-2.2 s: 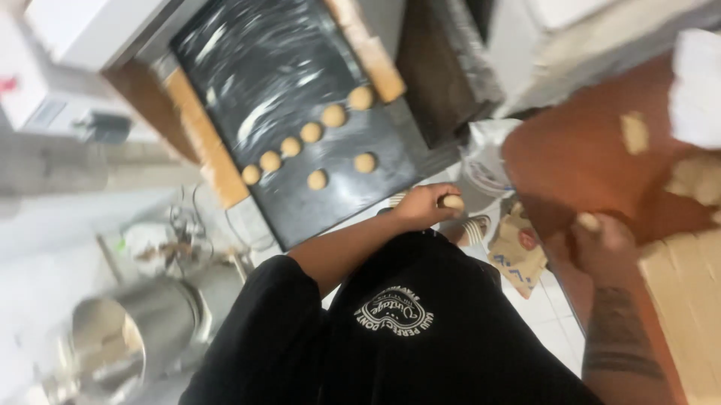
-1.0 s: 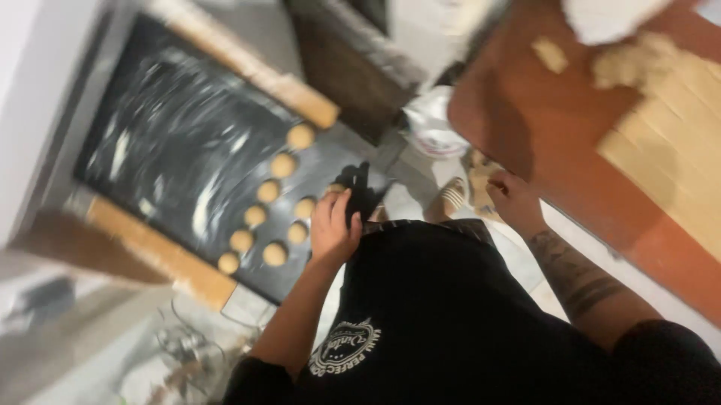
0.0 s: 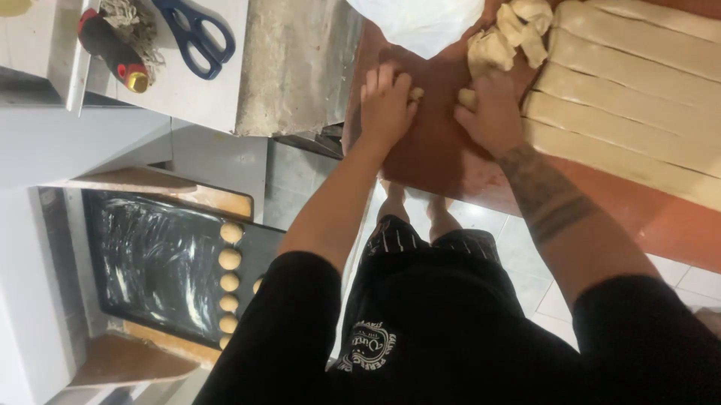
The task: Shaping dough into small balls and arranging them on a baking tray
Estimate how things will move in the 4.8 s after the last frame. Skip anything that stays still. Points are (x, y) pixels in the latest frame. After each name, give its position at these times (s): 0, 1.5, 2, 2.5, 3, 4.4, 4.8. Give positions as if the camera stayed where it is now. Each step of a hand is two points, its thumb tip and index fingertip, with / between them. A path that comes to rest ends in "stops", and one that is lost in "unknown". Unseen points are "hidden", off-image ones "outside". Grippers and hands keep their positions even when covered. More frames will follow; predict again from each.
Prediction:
left hand: (412, 103)/(403, 94) (433, 122)/(429, 113) (411, 128)/(395, 125) (410, 119)/(395, 117) (414, 115)/(398, 118) (418, 132)/(406, 132) (416, 123)/(404, 119)
right hand: (460, 111)/(475, 94) (446, 136)/(457, 132) (450, 159)/(466, 160) (458, 131)/(471, 128) (440, 121)/(452, 118) (465, 141)/(475, 141) (449, 117)/(461, 118)

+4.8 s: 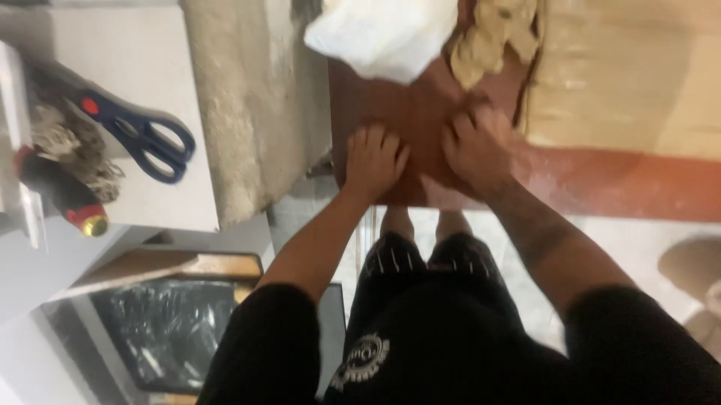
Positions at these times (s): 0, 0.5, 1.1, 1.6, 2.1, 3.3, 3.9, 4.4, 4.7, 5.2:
left hand: (405, 158)/(391, 157) (406, 159)/(394, 160) (404, 159)/(394, 159) (401, 157)/(390, 158) (398, 158)/(388, 162) (408, 158)/(402, 160) (403, 144)/(394, 146) (395, 170)/(387, 172) (404, 169)/(396, 170) (402, 147)/(392, 146)
right hand: (440, 144)/(452, 140) (552, 146)/(565, 155) (460, 140)/(473, 142) (424, 166)/(439, 162) (435, 159)/(450, 151) (431, 164)/(437, 150) (429, 143)/(442, 140) (443, 167)/(449, 155) (427, 169)/(435, 154) (422, 151)/(435, 139)

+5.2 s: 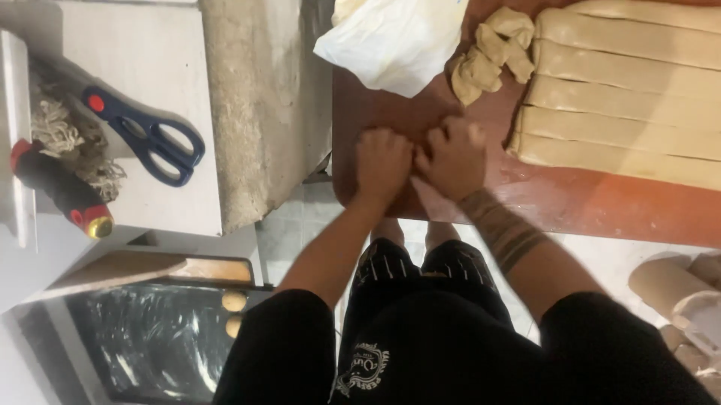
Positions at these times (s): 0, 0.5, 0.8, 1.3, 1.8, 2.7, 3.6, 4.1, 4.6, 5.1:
small dough piece: hidden hidden hidden hidden hidden (384, 224) (335, 379) (241, 380) (217, 378) (217, 378)
small dough piece: hidden hidden hidden hidden hidden (461, 183) (450, 236) (254, 321) (210, 352) (210, 352)
left hand: (405, 151)/(395, 150) (404, 181)/(394, 184) (408, 177)/(399, 179) (400, 154)/(387, 157) (399, 159)/(390, 161) (397, 252)/(387, 223) outside outside/(222, 400) outside (311, 367)/(307, 355)
right hand: (424, 156)/(437, 145) (430, 187)/(437, 175) (429, 186)/(440, 174) (434, 161)/(453, 154) (415, 175)/(430, 162) (469, 209)/(467, 182) (426, 290)/(433, 270) (235, 382)/(223, 362) (200, 394)/(194, 384) (440, 270)/(440, 257)

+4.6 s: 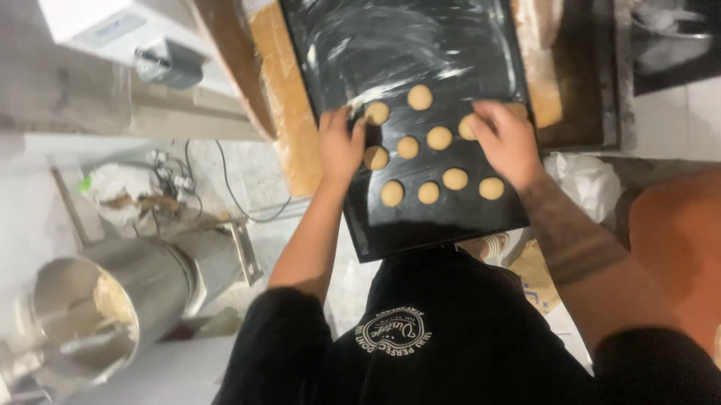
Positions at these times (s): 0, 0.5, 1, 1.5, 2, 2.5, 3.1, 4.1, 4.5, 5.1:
small dough piece: hidden hidden hidden hidden hidden outside (698, 303) (672, 259) (709, 304) outside
small dough piece: hidden hidden hidden hidden outside (696, 345) outside outside outside outside
left hand: (365, 120)/(352, 105) (556, 238)/(564, 230) (689, 323)/(687, 310) outside outside outside (704, 318)/(695, 296) (678, 268)/(673, 249) (713, 316)/(714, 296) outside
right hand: (470, 122)/(476, 110) (640, 311)/(641, 305) outside outside outside (701, 347)/(699, 332) outside outside outside outside

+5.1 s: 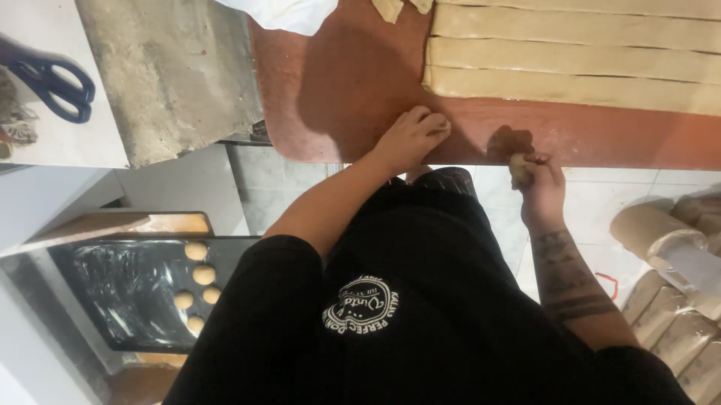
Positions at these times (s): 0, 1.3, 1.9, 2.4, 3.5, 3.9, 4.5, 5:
left hand: (438, 133)/(445, 130) (312, 108)/(298, 106) (354, 101)/(346, 96) (412, 94)/(408, 89) (319, 101)/(308, 92) (325, 102)/(313, 95) (327, 124)/(319, 122) (315, 121)/(307, 119)
right hand: (529, 164)/(535, 160) (357, 93)/(375, 86) (418, 97)/(428, 102) (447, 107)/(457, 108) (372, 100)/(382, 95) (354, 96)/(369, 88) (351, 122)/(361, 114) (363, 124)/(377, 116)

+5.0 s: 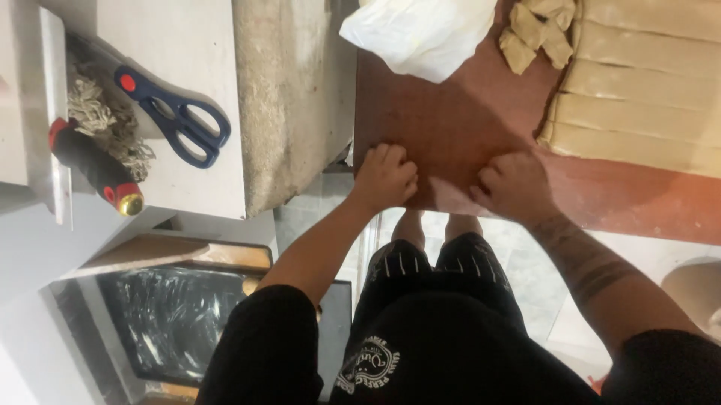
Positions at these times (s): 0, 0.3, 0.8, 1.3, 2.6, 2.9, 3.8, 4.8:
left hand: (415, 173)/(407, 170) (430, 179)/(421, 175) (421, 167)/(411, 165) (429, 149)/(417, 150) (428, 170)/(418, 170) stops
right hand: (467, 180)/(485, 175) (455, 176)/(469, 168) (479, 176)/(489, 169) (467, 147)/(485, 137) (455, 177)/(467, 173) (450, 169)/(462, 166) (463, 137)/(477, 139) (460, 119)/(482, 108)

